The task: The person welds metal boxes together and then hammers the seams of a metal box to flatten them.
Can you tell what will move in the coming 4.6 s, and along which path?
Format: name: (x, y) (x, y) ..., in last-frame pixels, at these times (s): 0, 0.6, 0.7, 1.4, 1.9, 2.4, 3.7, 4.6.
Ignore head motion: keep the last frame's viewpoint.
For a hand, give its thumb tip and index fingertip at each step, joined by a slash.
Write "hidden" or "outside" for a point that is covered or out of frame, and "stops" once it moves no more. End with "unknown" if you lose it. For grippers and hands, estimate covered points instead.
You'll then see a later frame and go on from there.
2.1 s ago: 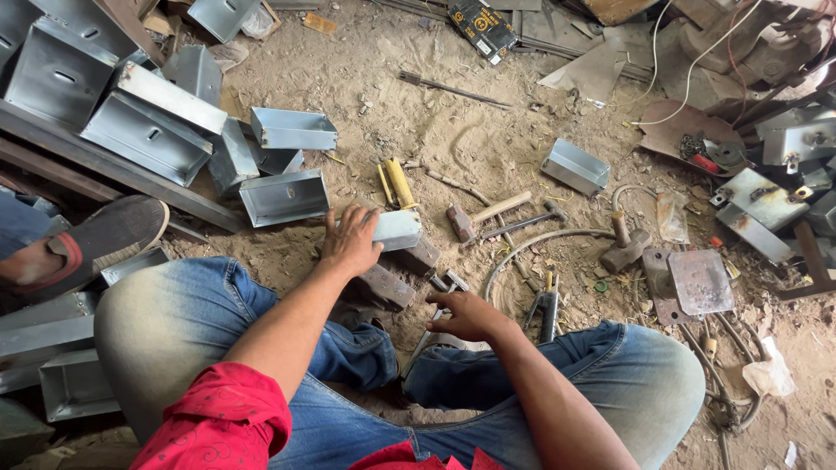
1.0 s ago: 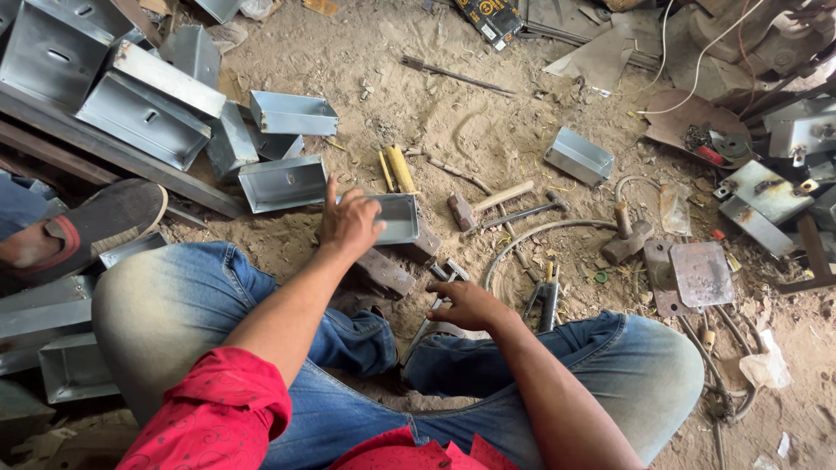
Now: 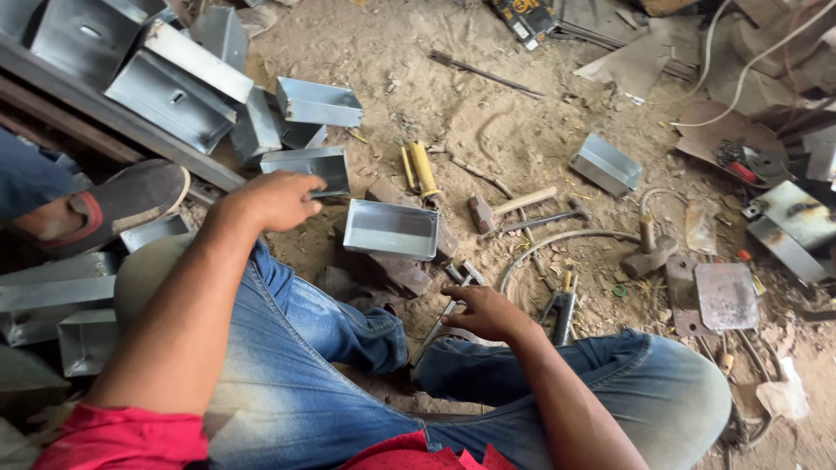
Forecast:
left hand: (324, 205)/(327, 182) (339, 227)/(345, 198) (344, 232)/(348, 203) (359, 246)/(365, 220) (359, 248)/(363, 221) (360, 248)/(364, 223) (362, 253)/(368, 230) (365, 254)/(370, 232)

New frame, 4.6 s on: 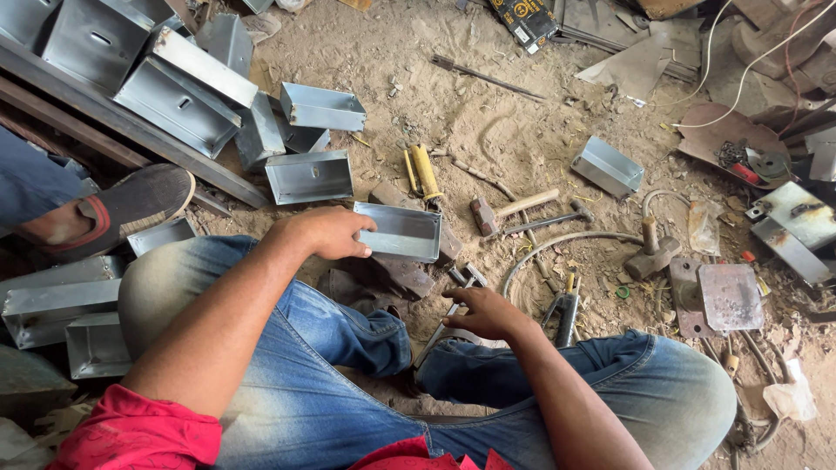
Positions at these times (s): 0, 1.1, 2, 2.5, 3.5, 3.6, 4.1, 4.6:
shallow galvanized metal box: (395, 232) (394, 233) (395, 234) (398, 234) (395, 234) (395, 234) (399, 268) (399, 268)
left hand: (367, 255)/(372, 234) (366, 255)/(371, 234) (367, 256)/(372, 234) (368, 255)/(374, 230) (367, 256)/(373, 233) (368, 255)/(373, 233) (379, 238)/(390, 190) (453, 245)/(464, 230)
right hand: (444, 321)/(445, 292) (444, 323)/(445, 293) (444, 322)/(445, 293) (445, 321)/(445, 293) (444, 320)/(444, 292) (443, 321)/(444, 292) (452, 282)/(457, 263) (475, 278)/(466, 226)

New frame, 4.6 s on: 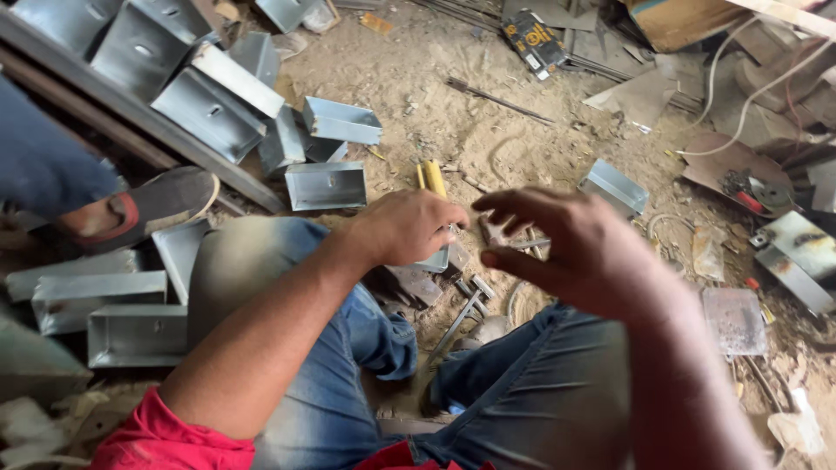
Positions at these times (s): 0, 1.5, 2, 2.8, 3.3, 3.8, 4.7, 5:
shallow galvanized metal box: (421, 257) (400, 233) (395, 235) (430, 128) (409, 123) stops
left hand: (458, 237)/(468, 225) (383, 274)/(386, 261) (376, 256)/(379, 258) (420, 130)/(422, 123) (353, 182)/(361, 159) (331, 203)/(333, 187) (339, 256)/(352, 262) (350, 256)/(359, 267)
right hand: (479, 257)/(472, 212) (486, 232)/(471, 193) (461, 268)/(445, 229) (488, 266)/(466, 223) (492, 266)/(472, 224) (491, 271)/(469, 220) (481, 280)/(460, 234) (479, 281)/(459, 235)

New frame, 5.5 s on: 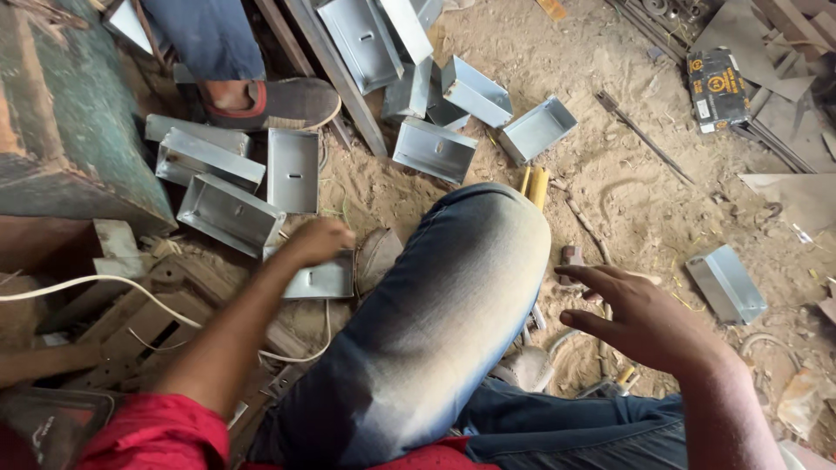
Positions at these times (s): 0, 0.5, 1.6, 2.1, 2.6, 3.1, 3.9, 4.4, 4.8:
deep slotted metal box with welded seams: (311, 274) (307, 272) (340, 221) (400, 152) (440, 111) (695, 32) (769, 139) (775, 127) (754, 140)
left hand: (352, 236)/(346, 244) (319, 295)/(312, 286) (339, 227)/(325, 223) (359, 177)/(357, 176) (372, 166)/(361, 157) (471, 122)/(463, 109) (582, 236)/(597, 202) (568, 274)/(646, 132) (567, 265)/(647, 136)
right hand: (554, 315)/(556, 266) (556, 321)/(559, 273) (549, 322)/(553, 273) (550, 324)/(552, 272) (554, 324)/(552, 271) (562, 334)/(563, 290) (620, 246)/(676, 187) (587, 266)/(664, 174) (569, 269)/(652, 180)

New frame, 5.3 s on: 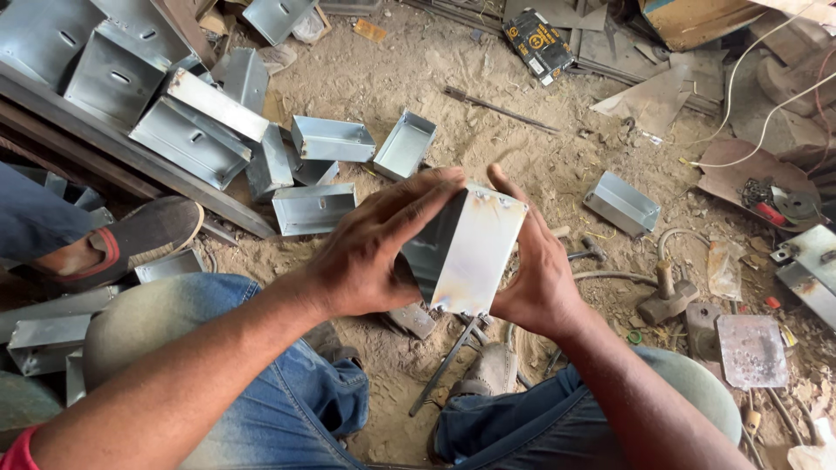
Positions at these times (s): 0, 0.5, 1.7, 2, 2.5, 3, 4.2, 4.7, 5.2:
deep slotted metal box with welded seams: (464, 248) (471, 215) (397, 187) (399, 187) (419, 184) (420, 162) (415, 159) (421, 162) (419, 215)
ball-peen hammer with metal handle: (575, 255) (575, 255) (575, 255) (575, 255) (575, 255) (569, 231) (578, 217) (629, 82) hidden
left hand: (451, 297)/(453, 179) (451, 265)/(472, 217) (417, 221)/(364, 123) (419, 223)/(369, 126) (435, 233)/(396, 127) (435, 221)/(386, 108) (434, 215)/(371, 103) (435, 227)/(374, 105) (427, 273)/(402, 165)
right hand: (450, 299)/(496, 177) (456, 272)/(523, 190) (542, 199)/(567, 155) (596, 187)/(618, 166) (534, 246)/(538, 243) (538, 250)/(542, 244) (579, 218)/(581, 218) (578, 140)/(588, 121) (488, 277)/(477, 272)

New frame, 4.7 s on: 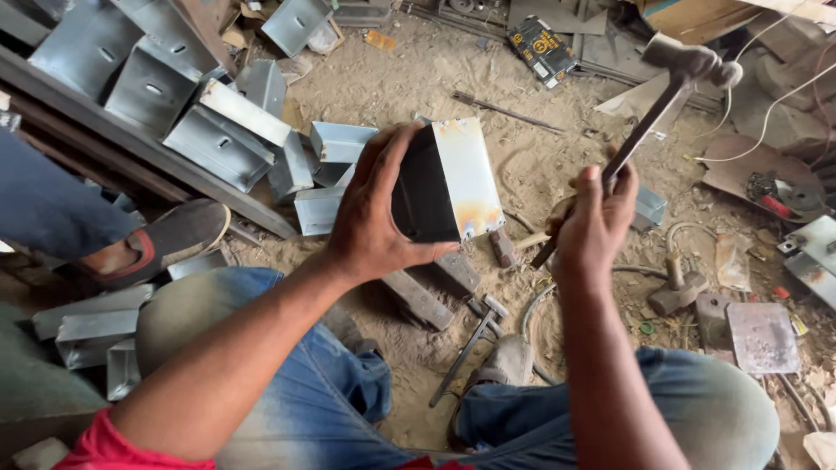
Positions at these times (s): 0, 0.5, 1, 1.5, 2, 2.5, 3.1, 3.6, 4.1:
deep slotted metal box with welded seams: (444, 183) (438, 233) (439, 271) (422, 292) (412, 305) (401, 278) (407, 285) stops
ball-peen hammer with metal handle: (637, 137) outside (483, 433) (456, 379) (444, 381) (456, 420) (433, 379) stops
left hand: (453, 245)/(405, 128) (441, 289)/(425, 184) (440, 321)/(432, 223) (401, 323)/(403, 244) (402, 281)/(426, 262) (383, 255)/(403, 239) (393, 265)/(413, 253) (388, 268)/(410, 253) (388, 271)/(410, 254)
right hand: (597, 172)/(607, 154) (500, 297)/(490, 291) (442, 301)/(473, 289) (423, 312)/(457, 306) (418, 314)/(450, 304) (490, 300)/(471, 305) (455, 306)/(448, 313) (452, 304)/(447, 318) (461, 303)/(449, 305)

